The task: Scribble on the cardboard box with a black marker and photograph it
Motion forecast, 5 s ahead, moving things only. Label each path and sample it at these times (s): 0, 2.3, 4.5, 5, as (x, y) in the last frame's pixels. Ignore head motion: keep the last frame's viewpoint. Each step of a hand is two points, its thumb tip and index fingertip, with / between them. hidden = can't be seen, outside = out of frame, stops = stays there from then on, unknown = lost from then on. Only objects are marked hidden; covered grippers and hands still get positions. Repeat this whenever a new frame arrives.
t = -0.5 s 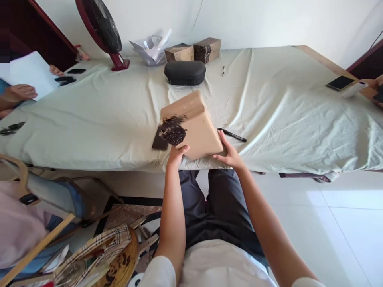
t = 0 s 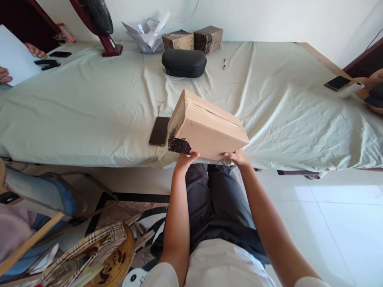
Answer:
cardboard box with black scribbles: (206, 128) (222, 135) (206, 136) (230, 123)
right hand: (223, 154)/(221, 136) (265, 139)/(233, 119) (231, 138)/(214, 128) (235, 141)/(226, 132)

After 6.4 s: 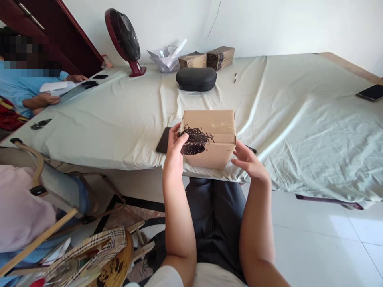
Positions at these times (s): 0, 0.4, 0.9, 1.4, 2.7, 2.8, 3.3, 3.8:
cardboard box with black scribbles: (208, 138) (211, 137) (213, 137) (214, 138) (215, 139) (216, 138) (216, 139) (195, 129)
black marker: (251, 149) hidden hidden hidden (245, 112) (248, 108) (245, 111) (246, 144)
left hand: (186, 134)/(182, 123) (185, 157)/(186, 131) (194, 157)/(193, 136) (196, 158)/(196, 139) (205, 162)/(196, 137) (205, 161)/(196, 137) (205, 162)/(196, 136) (194, 153)/(182, 138)

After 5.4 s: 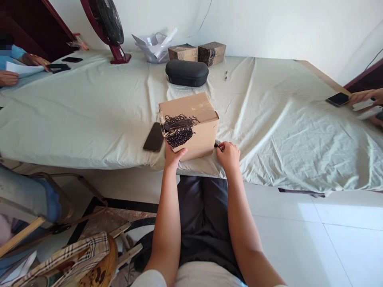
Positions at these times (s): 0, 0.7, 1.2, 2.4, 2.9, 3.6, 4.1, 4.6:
cardboard box with black scribbles: (190, 126) (190, 126) (190, 126) (190, 125) (190, 125) (202, 130) (205, 132) (204, 133)
black marker: (221, 147) (219, 147) hidden (231, 154) (230, 156) (240, 150) stops
black marker cap: (217, 145) (217, 146) hidden (236, 147) (233, 151) hidden hidden hidden
black smartphone: (154, 137) (154, 137) (154, 137) (154, 137) (154, 137) (154, 137) (162, 136) (127, 134)
left hand: (186, 150)/(170, 130) (186, 150)/(171, 130) (186, 149)/(171, 130) (188, 150)/(170, 129) (187, 150)/(169, 129) (189, 153)/(182, 134) (168, 142)/(153, 134) (153, 140)/(122, 134)

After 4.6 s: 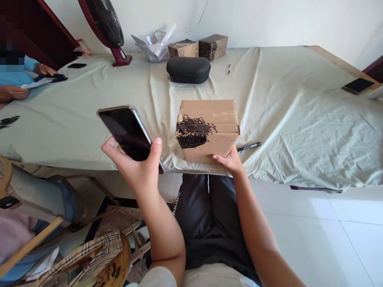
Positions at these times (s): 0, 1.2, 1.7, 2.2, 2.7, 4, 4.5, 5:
cardboard box with black scribbles: (208, 131) (203, 131) (203, 130) (192, 130) (212, 119) hidden (225, 145) (231, 144)
black smartphone: (130, 137) (160, 135) (158, 129) stops
left hand: (157, 142)/(126, 137) (182, 141)/(154, 127) (165, 133)/(153, 127) (185, 142)/(162, 102) (170, 139)/(164, 117) unknown
right hand: (212, 159)/(223, 129) (210, 159)/(223, 126) (209, 158)/(222, 127) (209, 162)/(216, 126) (230, 134)/(238, 100) unknown

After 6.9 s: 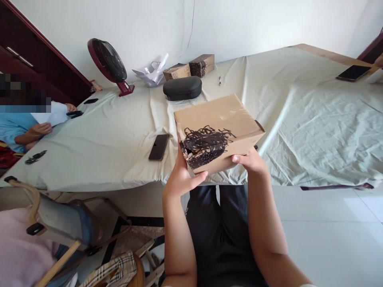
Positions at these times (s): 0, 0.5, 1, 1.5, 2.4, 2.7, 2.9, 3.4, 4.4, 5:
cardboard box with black scribbles: (217, 134) (203, 146) (200, 150) (195, 142) (197, 144) (198, 145) (197, 145) (200, 144) (198, 143) (192, 141)
black marker: (256, 147) (256, 147) (256, 147) (256, 147) (244, 159) (241, 162) (236, 159) (229, 146) (203, 100) (249, 160)
left hand: (208, 172)/(190, 141) (205, 169)/(186, 162) (198, 171)/(166, 137) (186, 150)/(170, 135) (188, 153)/(174, 136) (188, 154)/(174, 137) (188, 155)/(174, 137) (192, 170)/(174, 143) (191, 168)/(174, 144) (186, 162)/(173, 141)
right hand: (228, 159)/(222, 136) (223, 158)/(213, 132) (217, 150)/(210, 131) (240, 145)/(238, 133) (218, 148)/(218, 143) (240, 157)/(236, 137) (236, 152)/(230, 149) (227, 140)/(234, 136) (200, 100)/(202, 107) (250, 156)/(258, 148)

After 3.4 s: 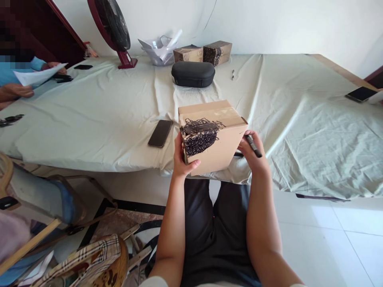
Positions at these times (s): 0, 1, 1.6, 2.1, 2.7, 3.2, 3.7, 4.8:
cardboard box with black scribbles: (211, 137) (207, 136) (201, 133) (196, 133) (195, 132) (193, 132) (203, 131) (205, 128)
black marker: (253, 145) (275, 79) (260, 162) (256, 159) (243, 155) (244, 154) (247, 151) (247, 151)
black marker cap: (239, 155) (239, 155) (239, 155) (239, 155) (233, 152) (231, 148) (237, 146) (237, 146)
black smartphone: (160, 133) (160, 133) (160, 133) (160, 133) (160, 133) (160, 133) (160, 133) (159, 144)
left hand: (199, 164)/(181, 131) (197, 161)/(180, 133) (193, 154)/(180, 129) (190, 156)/(177, 133) (189, 157)/(181, 133) (186, 157)/(182, 136) (172, 144)/(178, 132) (175, 145)/(162, 143)
right hand: (240, 138)/(246, 135) (234, 86)/(238, 94) (259, 158)/(267, 151) (258, 164)/(250, 158) (240, 157)/(236, 150) (235, 151)/(231, 148) (210, 162)/(222, 129) (209, 162)/(224, 129)

